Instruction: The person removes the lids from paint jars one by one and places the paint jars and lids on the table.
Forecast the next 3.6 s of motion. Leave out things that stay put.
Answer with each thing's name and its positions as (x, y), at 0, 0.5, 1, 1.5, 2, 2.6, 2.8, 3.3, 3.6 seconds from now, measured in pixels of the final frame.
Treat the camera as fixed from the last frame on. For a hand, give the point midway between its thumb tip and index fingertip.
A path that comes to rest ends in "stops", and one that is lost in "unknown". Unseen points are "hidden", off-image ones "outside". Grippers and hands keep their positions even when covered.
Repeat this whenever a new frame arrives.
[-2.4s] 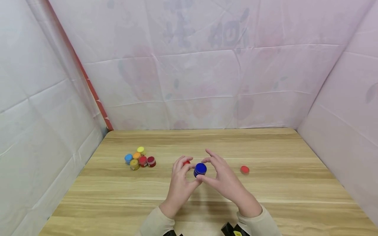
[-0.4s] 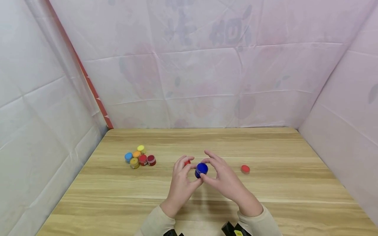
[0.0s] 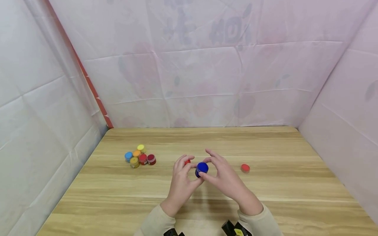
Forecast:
dark blue paint jar: (200, 172) (200, 173) (201, 173) (200, 173) (201, 173) (202, 173) (202, 172) (200, 168) (201, 164)
dark blue lid: (203, 167) (202, 167) (203, 168) (203, 168) (203, 168) (207, 166) (222, 155) (255, 159) (256, 165)
right hand: (206, 172) (205, 171) (206, 172) (207, 172) (207, 173) (212, 168) (228, 158) (262, 160) (264, 166)

